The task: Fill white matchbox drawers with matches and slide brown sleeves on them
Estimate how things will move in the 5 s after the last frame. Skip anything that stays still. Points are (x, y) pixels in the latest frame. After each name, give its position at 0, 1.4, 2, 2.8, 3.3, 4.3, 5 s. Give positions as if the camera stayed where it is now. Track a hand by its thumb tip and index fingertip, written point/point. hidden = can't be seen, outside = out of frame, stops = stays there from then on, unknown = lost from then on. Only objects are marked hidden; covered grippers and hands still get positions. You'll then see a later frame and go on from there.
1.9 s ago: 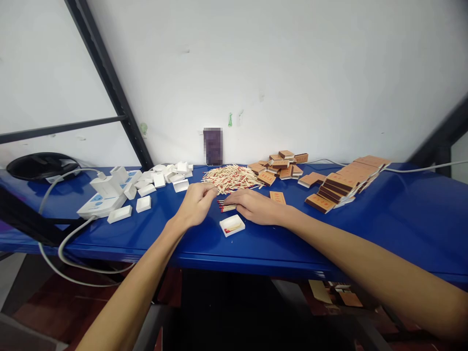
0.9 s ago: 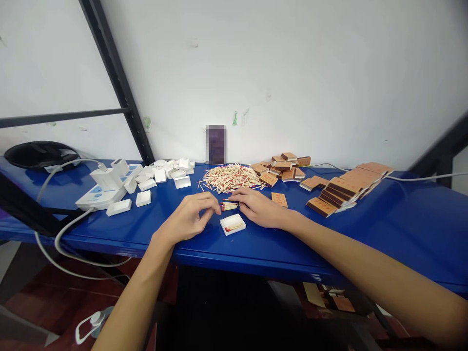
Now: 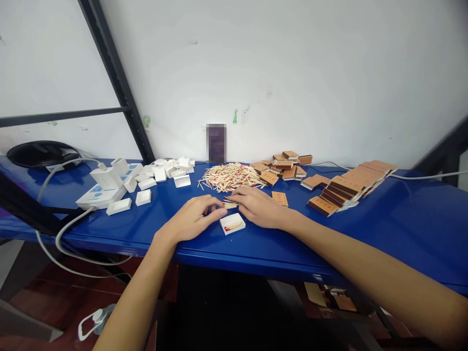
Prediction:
left hand: (227, 212)/(225, 211) (227, 230)/(222, 220) (226, 231)/(232, 217) (230, 233)/(228, 221) (226, 234)/(218, 221) stops

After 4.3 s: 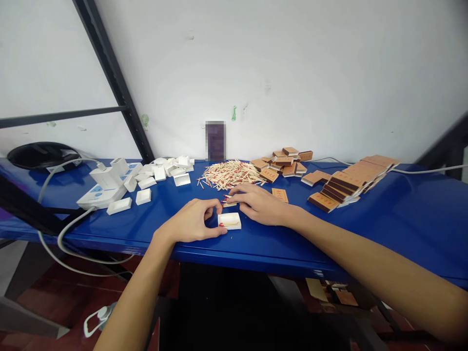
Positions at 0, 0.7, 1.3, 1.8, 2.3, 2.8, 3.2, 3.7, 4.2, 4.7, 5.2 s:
bunch of red-tipped matches: (229, 203) (230, 202) (235, 202) (233, 202) (237, 192) (230, 215) (230, 216) (230, 215) (230, 215) (230, 215) hidden
left hand: (227, 230)/(218, 220) (228, 231)/(217, 219) (228, 229)/(218, 219) (228, 228)/(218, 218) (229, 226)/(218, 217) (229, 226)/(220, 217) (230, 226)/(219, 217) (229, 226)/(220, 216) (228, 225)/(225, 213) (229, 224)/(231, 207) (228, 222)/(235, 211)
right hand: (241, 203)/(226, 205) (233, 201)/(225, 202) (237, 205)/(229, 204) (237, 205)/(230, 206) (238, 194)/(232, 196) (232, 214)/(226, 217) (233, 212)/(225, 211) (243, 202)/(235, 202) (236, 209)/(234, 211) (238, 203)/(238, 205) (247, 211)/(248, 213)

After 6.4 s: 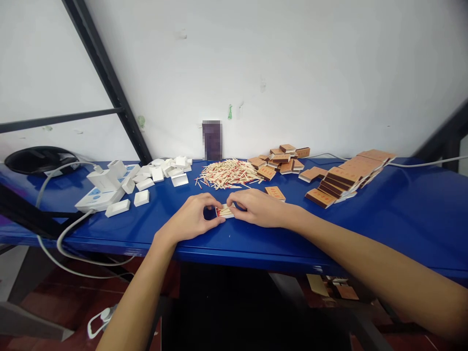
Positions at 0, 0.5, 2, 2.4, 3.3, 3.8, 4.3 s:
right hand: (232, 210)/(230, 211) (233, 216)/(231, 213) (230, 213)/(226, 211) (229, 214)/(227, 212) (240, 194)/(232, 191) (244, 189)/(235, 183) (242, 185)/(233, 175)

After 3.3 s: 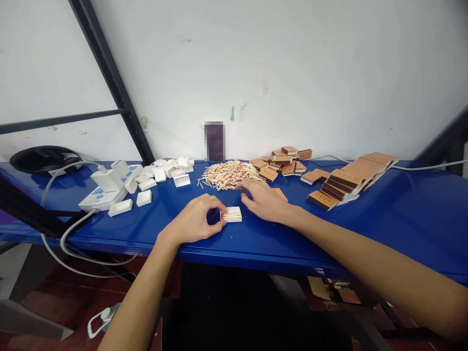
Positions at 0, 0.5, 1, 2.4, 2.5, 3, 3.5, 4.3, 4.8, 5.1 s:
small bunch of red-tipped matches: hidden hidden hidden (236, 192) (236, 192) (233, 197) stops
left hand: (225, 221)/(227, 215) (227, 222)/(228, 211) (227, 220)/(227, 212) (226, 221)/(227, 213) (226, 222)/(226, 213) (226, 221)/(227, 212) (226, 218)/(228, 209) (217, 205)/(220, 203) (215, 203)/(216, 201) (217, 204)/(220, 197)
right hand: (242, 195)/(234, 192) (246, 190)/(237, 184) (244, 186)/(235, 176) (240, 189)/(233, 192) (241, 192)/(232, 193) (239, 198)/(230, 199) (241, 202)/(231, 205) (242, 192)/(231, 194) (240, 197)/(235, 201) (240, 198)/(236, 200)

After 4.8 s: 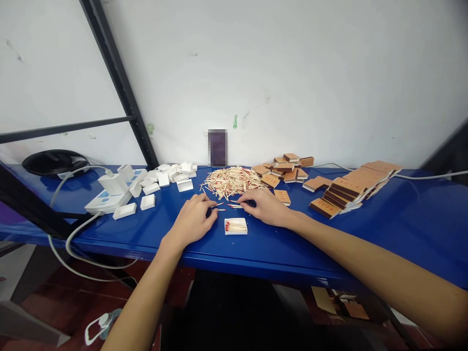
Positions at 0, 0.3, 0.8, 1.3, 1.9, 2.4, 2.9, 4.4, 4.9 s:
left hand: (217, 208)/(219, 206) (219, 209)/(222, 202) (221, 214)/(228, 209) (220, 212)/(228, 208) (215, 208)/(221, 202) (213, 209)/(219, 212) (214, 210)/(221, 215) (223, 211)/(228, 207) (226, 212)/(234, 211)
right hand: (242, 203)/(237, 206) (243, 203)/(239, 205) (243, 204)/(244, 208) (241, 206)/(235, 205) (239, 208)/(234, 210) (242, 208)/(234, 210) (241, 208)/(233, 207) (244, 197)/(239, 199) (253, 198)/(247, 199)

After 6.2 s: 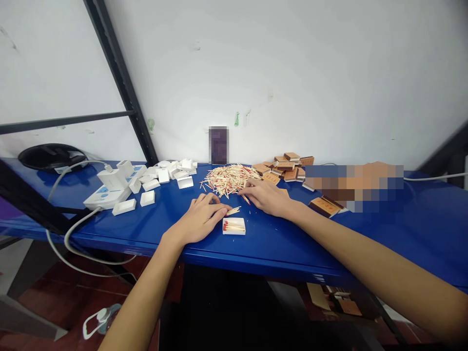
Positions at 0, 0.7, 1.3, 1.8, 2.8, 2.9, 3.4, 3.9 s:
red-tipped match: (245, 199) (238, 202) (240, 203) (240, 205) (239, 204) (237, 204) (236, 207) (235, 209)
right hand: (248, 195)/(239, 196) (241, 200)/(241, 201) (246, 202)/(247, 206) (249, 204)/(244, 208) (246, 202)/(246, 204) (243, 203)/(243, 205) (245, 200)/(241, 203) (247, 204)/(246, 207)

